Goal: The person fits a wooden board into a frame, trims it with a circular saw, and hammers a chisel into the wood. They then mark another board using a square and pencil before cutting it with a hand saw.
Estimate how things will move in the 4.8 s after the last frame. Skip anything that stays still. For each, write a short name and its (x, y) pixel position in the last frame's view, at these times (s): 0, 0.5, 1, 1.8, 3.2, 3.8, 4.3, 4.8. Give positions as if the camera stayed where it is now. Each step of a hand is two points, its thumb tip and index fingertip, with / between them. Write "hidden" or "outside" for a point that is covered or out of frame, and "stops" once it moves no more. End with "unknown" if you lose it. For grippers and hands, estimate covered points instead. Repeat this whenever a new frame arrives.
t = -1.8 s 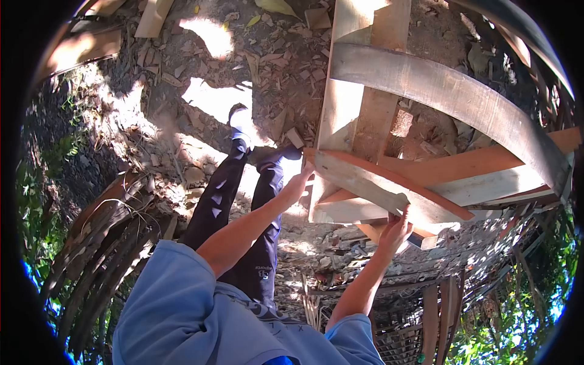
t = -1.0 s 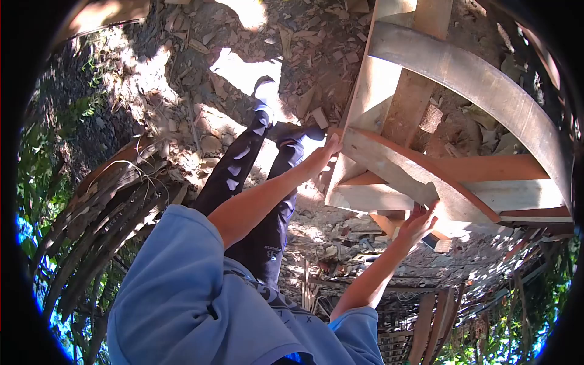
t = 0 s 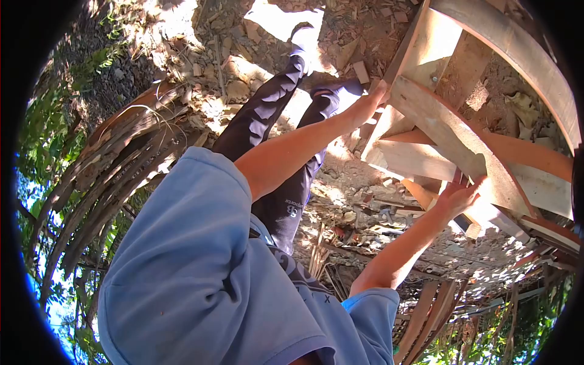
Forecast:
notched reddish wooden board: (461, 144) (471, 153) (462, 134) (456, 128) (333, 241) (347, 266) (348, 262) (360, 228)
left hand: (385, 81)/(387, 91) (384, 74)/(384, 93) (400, 86)/(391, 98) (394, 77)/(386, 89) (307, 244)/(318, 208) (345, 276)/(341, 268) (349, 269)/(344, 260) (356, 239)/(355, 228)
right hand: (485, 177)/(478, 169) (481, 176)/(479, 171) (479, 180)/(473, 175) (479, 178)/(475, 172) (363, 258)/(358, 252) (355, 263)/(352, 259) (357, 263)/(354, 253) (366, 227)/(363, 219)

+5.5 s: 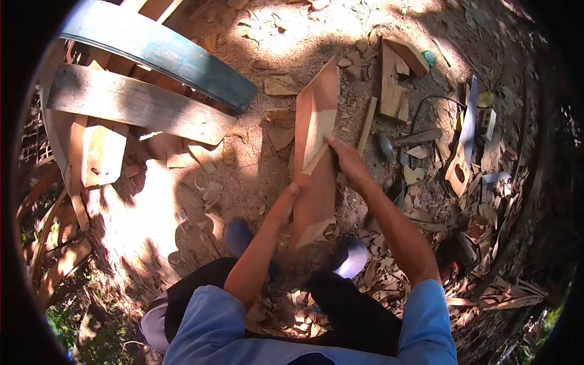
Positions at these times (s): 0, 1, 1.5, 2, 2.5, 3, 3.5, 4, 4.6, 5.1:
notched reddish wooden board: (316, 153) (294, 174) (296, 166) (295, 170) (300, 170) (295, 173) (305, 140) (312, 144) (308, 160) (343, 161)
small claw hammer with pale handle: (365, 130) (365, 130) (365, 130) (365, 130) (365, 130) (365, 130) (365, 130) (355, 155) (439, 90) (439, 90)
left hand: (293, 183)/(310, 181) (258, 178)/(257, 174) (304, 212)/(278, 181) (316, 213)/(285, 192) (320, 215)/(288, 193) (311, 215)/(276, 191) (297, 196)/(269, 148) (290, 188)/(291, 138) (271, 197)/(285, 154) (300, 164)/(341, 143)
right hand: (331, 135)/(322, 137) (279, 188)/(278, 170) (359, 178)/(360, 173) (357, 185)/(359, 172) (352, 193)/(352, 176) (347, 194)/(352, 179) (322, 214)/(325, 195) (357, 191)/(354, 172) (449, 164)/(464, 149) (442, 259)/(443, 258)

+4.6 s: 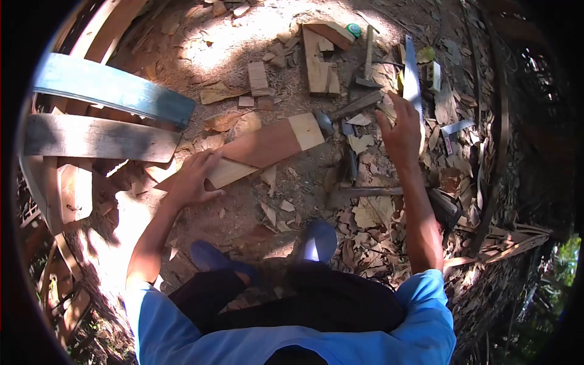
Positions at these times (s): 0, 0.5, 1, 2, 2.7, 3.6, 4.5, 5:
notched reddish wooden board: (248, 153) (286, 147) (275, 153) (231, 153) (224, 145) stops
grey and red circular saw: (444, 210) (444, 210) (440, 208) (278, 141) (316, 141) (312, 136) (308, 140) (430, 187)
left hand: (218, 195)/(219, 150) (241, 159)/(272, 128) (241, 167)/(257, 127) (208, 116)/(204, 100) (283, 92)/(266, 86) (295, 75)/(269, 73) (294, 76)/(266, 74) (307, 112)/(309, 106)
right hand: (380, 113)/(391, 93) (417, 219)/(419, 218) (412, 213)/(416, 216) (271, 193)/(256, 156) (285, 204)/(281, 168) (279, 179)/(289, 152) (280, 184)/(286, 154) (401, 234)/(406, 211)

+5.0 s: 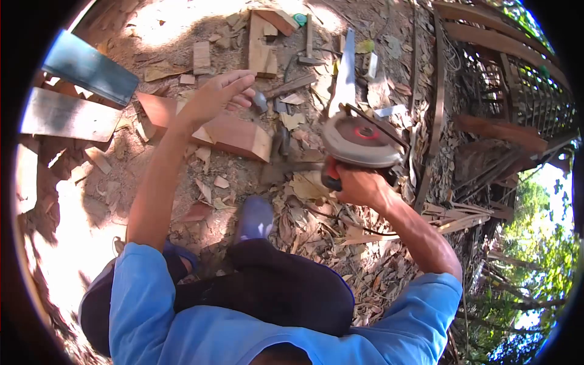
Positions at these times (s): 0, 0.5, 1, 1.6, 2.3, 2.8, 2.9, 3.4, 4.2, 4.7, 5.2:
notched reddish wooden board: (210, 128) (210, 128) (195, 123) (193, 116) (194, 118) (194, 118) (194, 118) (194, 118) (224, 99) (200, 141) (206, 127)
grey and red circular saw: (362, 146) (371, 187) stops
chisel with black and yellow handle: (283, 137) (283, 137) (283, 137) (283, 137) (284, 135) (286, 148) (266, 150) (111, 117) (105, 210) (109, 188) (109, 166)
club hammer with thick brown handle: (278, 92) (278, 92) (278, 92) (278, 92) (278, 92) (278, 92) (278, 92) (272, 93) (228, 129) (212, 164) (226, 148)
left hand: (249, 76)/(250, 76) (164, 132)/(179, 149) (218, 127)/(211, 134) (179, 144)/(181, 148) (206, 154)/(203, 154) (301, 162)/(307, 127) (287, 164)/(288, 130) (112, 142)/(103, 135) (113, 218)/(108, 200) (117, 200)/(114, 190) (114, 179)/(114, 163)
right hand: (337, 196)/(340, 175) (345, 203)/(350, 200) (223, 149)/(222, 114) (211, 143)/(221, 117) (281, 127)/(291, 133) (306, 142)/(304, 139) (305, 118)/(299, 124) (266, 102)/(272, 91) (223, 136)/(240, 122) (208, 175)/(219, 158) (222, 157)/(232, 139)

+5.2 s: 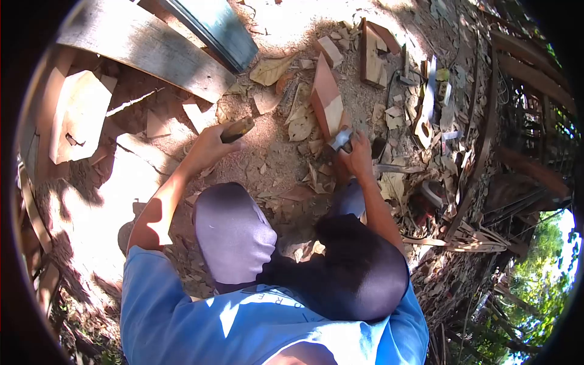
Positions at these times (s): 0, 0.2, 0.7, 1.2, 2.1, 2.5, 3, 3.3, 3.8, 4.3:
chisel with black and yellow handle: (235, 130) (256, 118) (365, 191) (369, 165) (372, 160) (375, 159) (372, 159) (370, 158) (366, 158) (363, 157)
club hammer with thick brown handle: (343, 141) (367, 129) (372, 143) (386, 195) (415, 189) (404, 191) (477, 241) (454, 207) (404, 179) (443, 212)
left hand: (246, 145)/(238, 128) (271, 139)/(262, 114) (378, 208)/(383, 195) (390, 186)/(385, 170) (392, 177)/(387, 164) (392, 175)/(387, 165) (389, 175)/(387, 164) (387, 178)/(383, 167) (382, 174)/(379, 162) (379, 172)/(375, 160)
right hand: (340, 149)/(350, 136) (361, 139)/(370, 134) (364, 146)/(369, 142) (383, 174)/(381, 177) (410, 179)/(412, 180) (395, 189)/(398, 192) (492, 233)/(483, 238) (447, 197)/(448, 201) (399, 189)/(401, 194) (429, 196)/(426, 201)

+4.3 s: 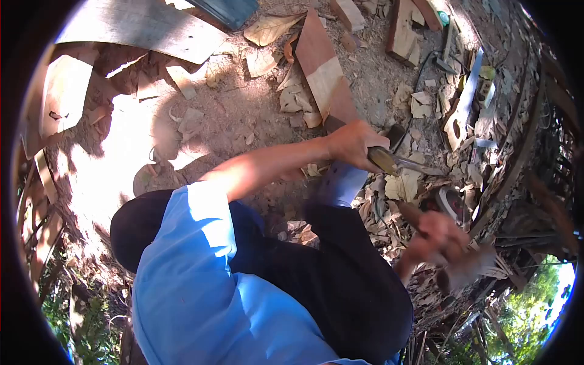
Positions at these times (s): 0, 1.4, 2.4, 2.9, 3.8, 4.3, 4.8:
chisel with black and yellow handle: (362, 146) (372, 142) (366, 130) (375, 127) (379, 123) (375, 119) (385, 118)
club hammer with thick brown handle: (447, 251) (508, 323) (458, 208) (486, 262) (515, 310) (473, 219) (461, 206)
left hand: (381, 170)/(378, 153) (390, 170)/(386, 152) (386, 155)/(382, 138) (396, 151)/(392, 134) (397, 147)/(398, 129) (392, 142)/(392, 125) (405, 144)/(403, 127)
right hand: (435, 223)/(431, 228) (524, 328)/(510, 335) (440, 197)/(451, 195) (491, 239)/(490, 248) (527, 323)/(513, 327) (454, 185)/(463, 181) (448, 184)/(451, 193)

